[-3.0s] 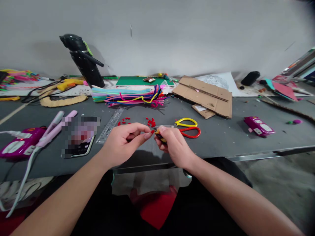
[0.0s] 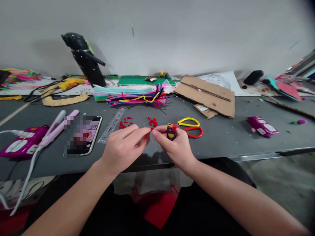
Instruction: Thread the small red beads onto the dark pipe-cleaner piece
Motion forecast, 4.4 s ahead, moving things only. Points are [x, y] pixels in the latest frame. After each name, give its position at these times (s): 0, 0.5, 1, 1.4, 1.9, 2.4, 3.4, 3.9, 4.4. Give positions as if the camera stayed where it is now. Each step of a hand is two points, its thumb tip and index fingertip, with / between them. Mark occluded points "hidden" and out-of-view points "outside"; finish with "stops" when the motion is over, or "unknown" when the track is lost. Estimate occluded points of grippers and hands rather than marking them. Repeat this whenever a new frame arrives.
dark lighter with red button: [171, 132] [173, 131] [172, 131] [171, 131] [158, 138] [160, 136] [167, 131] [162, 138] [164, 139]
left hand: [144, 135]/[149, 133] [147, 136]/[153, 134] [152, 135]/[151, 139] [152, 136]/[150, 141] [142, 138]/[147, 141] [146, 137]/[148, 137] [149, 135]/[147, 140] [151, 133]/[152, 136] [153, 131]/[154, 133]
right hand: [153, 131]/[153, 133] [155, 131]/[155, 133] [154, 134]/[156, 138] [153, 136]/[156, 139] [155, 132]/[160, 146] [158, 128]/[161, 144] [154, 137]/[158, 133] [159, 127]/[160, 147] [163, 128]/[161, 145]

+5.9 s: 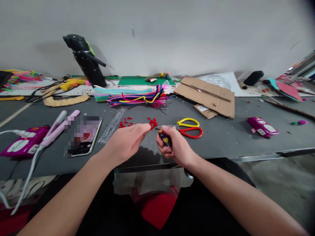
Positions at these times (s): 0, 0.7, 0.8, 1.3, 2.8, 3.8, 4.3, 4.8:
dark lighter with red button: [165, 138] [162, 138] [162, 138] [165, 136] [164, 136] [163, 132] [165, 133] [167, 131]
small red pipe-cleaner piece: hidden hidden hidden hidden hidden [143, 130] [149, 133] [151, 131]
left hand: [143, 134]/[150, 130] [141, 136]/[151, 133] [141, 136]/[151, 133] [141, 133]/[148, 131] [128, 134]/[125, 134] [140, 130]/[139, 134] [144, 135]/[147, 137] [145, 136]/[152, 134]
right hand: [160, 127]/[162, 144] [159, 130]/[160, 144] [159, 130]/[160, 144] [162, 122]/[162, 140] [162, 121]/[162, 141] [148, 137]/[152, 137] [151, 133]/[150, 139] [152, 132]/[153, 136]

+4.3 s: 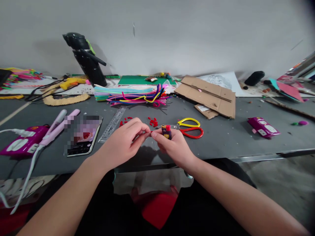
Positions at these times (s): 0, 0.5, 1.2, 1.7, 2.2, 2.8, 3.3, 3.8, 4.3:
dark lighter with red button: [167, 132] [168, 131] [166, 131] [162, 140] [171, 132] [169, 134] stops
small red pipe-cleaner piece: [150, 133] [152, 131] [150, 129] [150, 129] [150, 131] [153, 133] [154, 135] [152, 136] [148, 126]
left hand: [145, 134]/[148, 136] [146, 136]/[153, 133] [143, 133]/[148, 132] [140, 129]/[148, 131] [145, 130]/[146, 135] [152, 132]/[151, 137] [151, 135]/[151, 138] [147, 140]/[152, 137] [142, 131]/[147, 130]
right hand: [153, 133]/[151, 139] [153, 132]/[154, 136] [155, 130]/[154, 139] [158, 130]/[156, 149] [154, 139]/[157, 128] [156, 141]/[156, 135] [157, 140]/[157, 138] [156, 140]/[156, 138] [164, 121]/[161, 139]

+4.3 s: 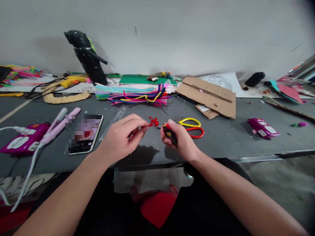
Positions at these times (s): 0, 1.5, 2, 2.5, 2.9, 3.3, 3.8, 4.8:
dark lighter with red button: [169, 133] [163, 136] stops
left hand: [144, 130]/[149, 129] [146, 133]/[154, 129] stops
right hand: [166, 121]/[163, 139] [161, 124]/[160, 144] [162, 126]/[160, 143] [162, 128]/[161, 143] [162, 124]/[161, 143] [162, 127]/[160, 143] [163, 122]/[161, 143] [163, 123]/[160, 144]

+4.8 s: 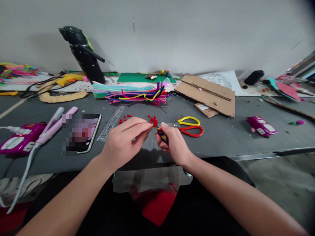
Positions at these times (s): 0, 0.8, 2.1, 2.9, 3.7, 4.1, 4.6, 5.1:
dark lighter with red button: [162, 135] [163, 137] [163, 136] [184, 130] [190, 113] [207, 103] [209, 102] [191, 105]
small red pipe-cleaner piece: [154, 126] [155, 130] [154, 130] [134, 134] hidden hidden hidden hidden
left hand: [147, 131]/[154, 128] [154, 133]/[154, 135] [153, 132]/[152, 134] [133, 135]/[133, 136] [133, 122]/[133, 126] [133, 123]/[135, 126] [141, 127]/[145, 127] [145, 124]/[150, 124]
right hand: [162, 122]/[159, 143] [162, 126]/[161, 145] [164, 124]/[160, 143] [199, 127]/[183, 141] [182, 105]/[183, 115] [211, 90]/[207, 96] [216, 92]/[210, 99] [179, 100]/[182, 108]

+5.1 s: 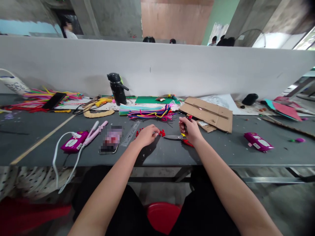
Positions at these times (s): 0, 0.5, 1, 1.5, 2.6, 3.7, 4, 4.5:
dark lighter with red button: [188, 121] [178, 127] [169, 137] [170, 138] [170, 132] [166, 136] stops
left hand: [156, 134]/[159, 135] [158, 134]/[159, 136] [162, 135]/[158, 132] [161, 137]/[159, 137] [161, 133]/[160, 136] stops
right hand: [179, 118]/[182, 123] [171, 125]/[174, 131] [160, 139]/[158, 138] [159, 140]/[159, 141] [167, 128]/[166, 136] [167, 129]/[164, 142] stops

